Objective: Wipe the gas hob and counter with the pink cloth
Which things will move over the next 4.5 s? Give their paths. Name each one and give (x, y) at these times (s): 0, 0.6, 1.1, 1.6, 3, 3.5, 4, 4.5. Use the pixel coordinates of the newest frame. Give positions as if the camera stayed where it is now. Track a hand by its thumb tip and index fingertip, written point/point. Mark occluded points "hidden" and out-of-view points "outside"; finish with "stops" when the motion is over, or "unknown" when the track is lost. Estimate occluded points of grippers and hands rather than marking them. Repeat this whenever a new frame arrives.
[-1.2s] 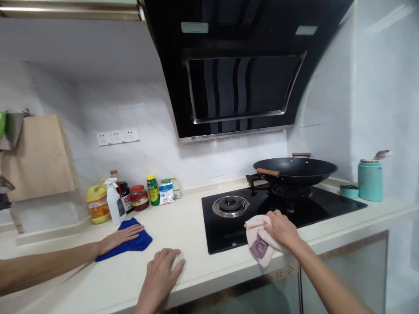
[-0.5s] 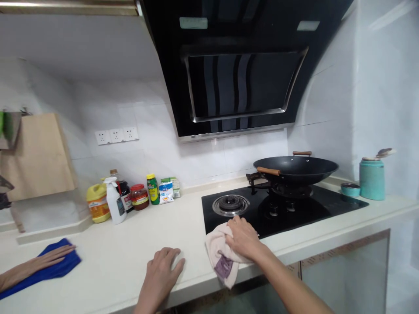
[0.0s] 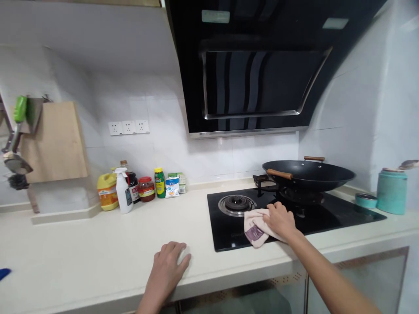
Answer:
pink cloth with purple patch: (259, 226) (257, 229) (244, 214) (252, 207) (212, 199) (234, 194) (253, 200) (244, 210)
right hand: (266, 215)/(268, 210) (265, 227)/(263, 220) (251, 208)/(251, 205) (257, 200)/(255, 196) (217, 193)/(220, 193) (239, 190)/(242, 190) (253, 199)/(256, 199) (241, 214)/(244, 212)

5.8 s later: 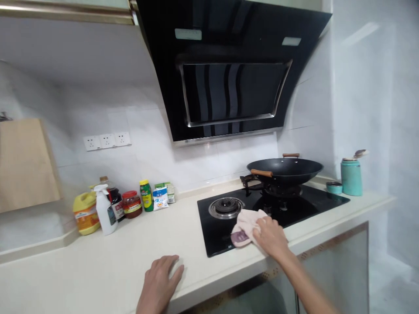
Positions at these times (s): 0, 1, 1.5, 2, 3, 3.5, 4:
pink cloth with purple patch: (247, 227) (263, 229) (223, 248) (222, 254) (199, 261) (207, 259) (220, 251)
left hand: (179, 266)/(179, 260) (179, 267)/(178, 260) (178, 266)/(177, 260) (179, 267)/(179, 261) (178, 268)/(179, 261) (179, 257)/(180, 251) (221, 265)/(216, 237)
right hand: (257, 229)/(258, 227) (276, 228)/(275, 225) (233, 253)/(232, 249) (238, 250)/(236, 247) (207, 253)/(206, 247) (247, 236)/(244, 233) (245, 229)/(244, 228)

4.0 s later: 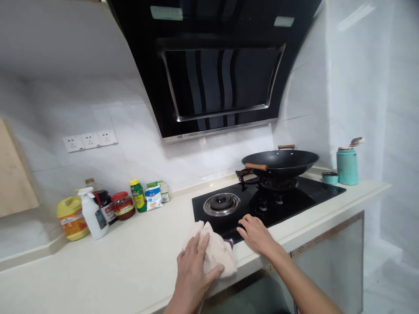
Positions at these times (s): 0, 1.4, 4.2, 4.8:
pink cloth with purple patch: (213, 253) (164, 283) hidden (206, 279)
left hand: (214, 267)/(208, 238) (178, 292)/(172, 279) unknown

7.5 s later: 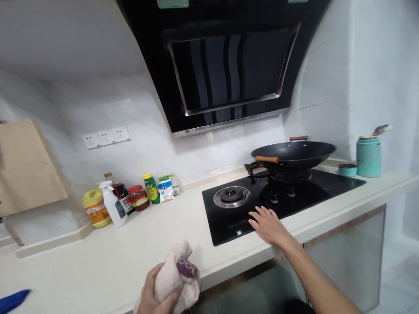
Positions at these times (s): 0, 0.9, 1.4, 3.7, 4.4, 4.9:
pink cloth with purple patch: (174, 279) (209, 240) (201, 241) hidden (206, 200) (217, 238)
left hand: (172, 275)/(161, 261) (205, 233)/(205, 230) (183, 222)/(182, 220) (163, 223)/(164, 223) (166, 229)/(167, 229) (170, 230)/(171, 231)

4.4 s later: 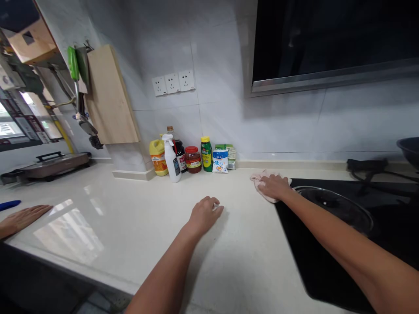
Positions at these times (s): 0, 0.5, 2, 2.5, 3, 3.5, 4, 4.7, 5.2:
pink cloth with purple patch: (267, 186) (296, 259) (230, 242) (253, 195) (229, 257) (224, 249) (228, 191) (254, 216) (272, 303)
left hand: (220, 207)/(220, 206) (225, 211)/(225, 211) (223, 202)/(223, 205) (224, 203)/(223, 206) (226, 205)/(225, 208) (222, 201)/(222, 203) (223, 204)/(222, 204) (226, 212)/(224, 212) outside/(302, 267)
right hand: (260, 185)/(262, 181) (302, 287)/(286, 264) (215, 243)/(206, 230) (243, 196)/(241, 188) (231, 296)/(213, 269) (210, 255)/(198, 241) (222, 191)/(219, 185) (247, 225)/(243, 212) outside/(259, 290)

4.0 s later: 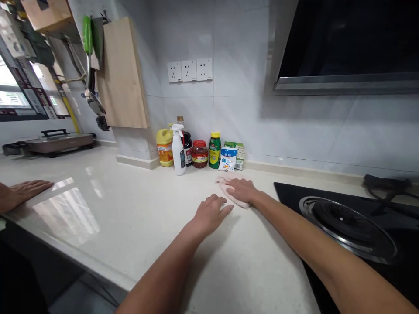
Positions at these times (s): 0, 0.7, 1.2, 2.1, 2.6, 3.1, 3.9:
pink cloth with purple patch: (233, 191) (263, 224) outside outside outside (161, 272) outside
left hand: (230, 205)/(228, 204) (232, 214)/(229, 213) outside/(322, 290) outside outside (165, 289)/(163, 260) outside
right hand: (227, 190)/(224, 183) (255, 231)/(250, 216) outside/(273, 310) outside unknown

